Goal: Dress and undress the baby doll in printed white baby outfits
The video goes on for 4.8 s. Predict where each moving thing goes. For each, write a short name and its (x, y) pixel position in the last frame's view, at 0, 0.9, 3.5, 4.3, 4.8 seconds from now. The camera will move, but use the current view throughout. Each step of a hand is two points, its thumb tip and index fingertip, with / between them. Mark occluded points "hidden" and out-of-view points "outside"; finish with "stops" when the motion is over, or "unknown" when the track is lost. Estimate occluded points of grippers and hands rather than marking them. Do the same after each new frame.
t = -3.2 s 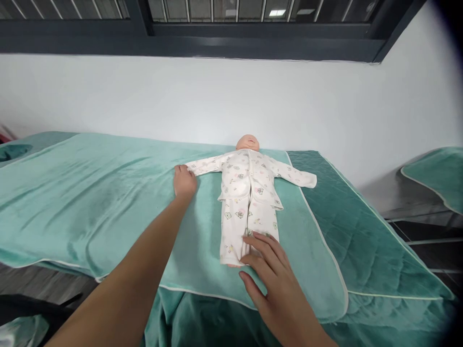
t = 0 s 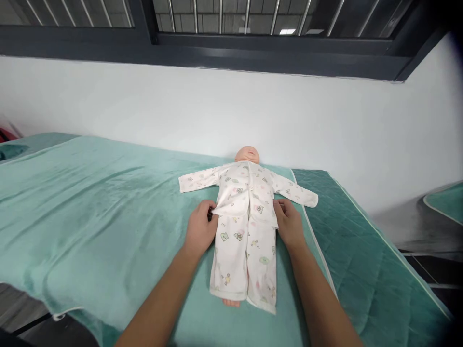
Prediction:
white baby outfit with teal prints: hidden hidden hidden outside (356, 264)

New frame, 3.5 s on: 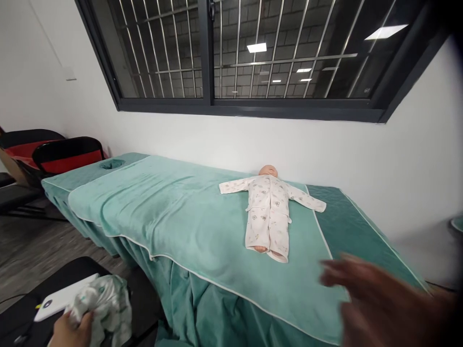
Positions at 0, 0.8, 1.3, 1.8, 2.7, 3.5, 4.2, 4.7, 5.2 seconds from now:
white baby outfit with teal prints: hidden (280, 253) (353, 247) (358, 245) stops

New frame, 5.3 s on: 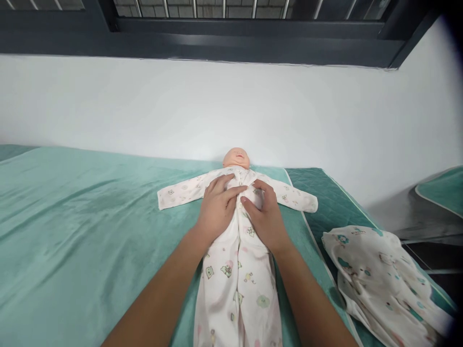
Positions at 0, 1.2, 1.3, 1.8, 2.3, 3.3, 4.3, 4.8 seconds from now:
left hand: (233, 194)/(247, 188) (240, 206)/(238, 209) (237, 206)/(237, 209) (237, 207)/(237, 209) (239, 205)/(244, 204) (218, 183)/(215, 184) (199, 186)/(205, 176) (194, 185)/(199, 177)
right hand: (246, 199)/(253, 184) (246, 204)/(248, 201) (245, 205)/(248, 202) (244, 206)/(248, 201) (244, 204)/(247, 200) (261, 192)/(260, 189) (271, 183)/(266, 179) (278, 182)/(275, 176)

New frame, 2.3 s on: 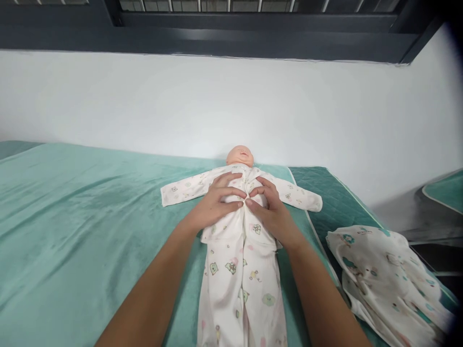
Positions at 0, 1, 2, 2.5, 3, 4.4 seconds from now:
white printed baby shirt: (243, 205) (242, 200) (239, 198) (240, 199) (234, 201) (212, 208)
left hand: (243, 202)/(248, 201) (222, 180)/(219, 181) (202, 183)/(208, 173) (197, 182)/(202, 174) (197, 185)/(201, 174) (201, 186)/(203, 172)
right hand: (248, 201)/(251, 198) (265, 190)/(264, 186) (275, 181)/(269, 177) (282, 180)/(279, 174) (207, 180)/(205, 175) (213, 175)/(210, 168)

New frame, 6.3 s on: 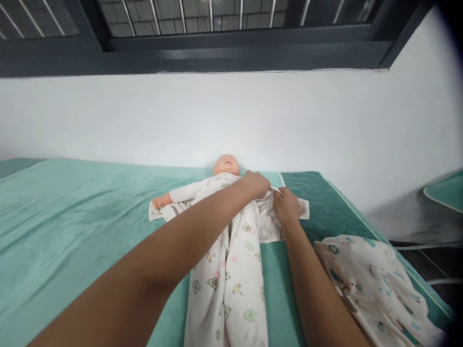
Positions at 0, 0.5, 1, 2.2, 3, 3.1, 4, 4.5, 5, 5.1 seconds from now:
baby doll: (229, 224) (222, 222) (215, 219) (225, 224) (221, 223) stops
white printed baby shirt: (269, 218) (268, 214) (265, 215) (166, 220) stops
white printed baby pants: (228, 272) (228, 272) (228, 272) (228, 272) (218, 267) (217, 270) (218, 279) stops
left hand: (256, 196)/(261, 193) (257, 189)/(262, 184) (246, 182)/(253, 180) (264, 198)/(266, 193) (211, 198)/(217, 186) (211, 202)/(219, 191) (219, 204)/(217, 201) (217, 205)/(211, 216) (216, 202)/(212, 212) (215, 201)/(213, 210)
right hand: (278, 192)/(274, 192) (283, 190)/(278, 191) (285, 190)/(281, 189) (302, 194)/(307, 179) (222, 206)/(228, 181) (221, 209)/(227, 181) (221, 210)/(226, 203) (219, 213)/(227, 209) stops

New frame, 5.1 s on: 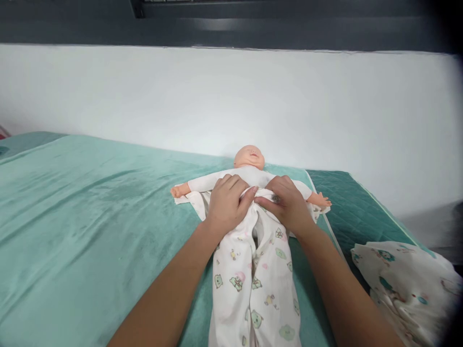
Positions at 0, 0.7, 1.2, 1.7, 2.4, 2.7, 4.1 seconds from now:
white printed baby pants: (255, 268) (253, 276) (252, 286) (252, 294) stops
left hand: (254, 188)/(248, 197) (251, 189)/(248, 194) (247, 196)/(244, 205) (238, 209)/(238, 213) (236, 206)/(237, 211) (236, 205)/(239, 209) (230, 201)/(236, 197)
right hand: (256, 198)/(265, 200) (261, 202)/(272, 201) (268, 211)/(273, 207) (265, 219)/(279, 225) (281, 232)/(283, 226) (282, 230)/(289, 206) (284, 217)/(281, 193)

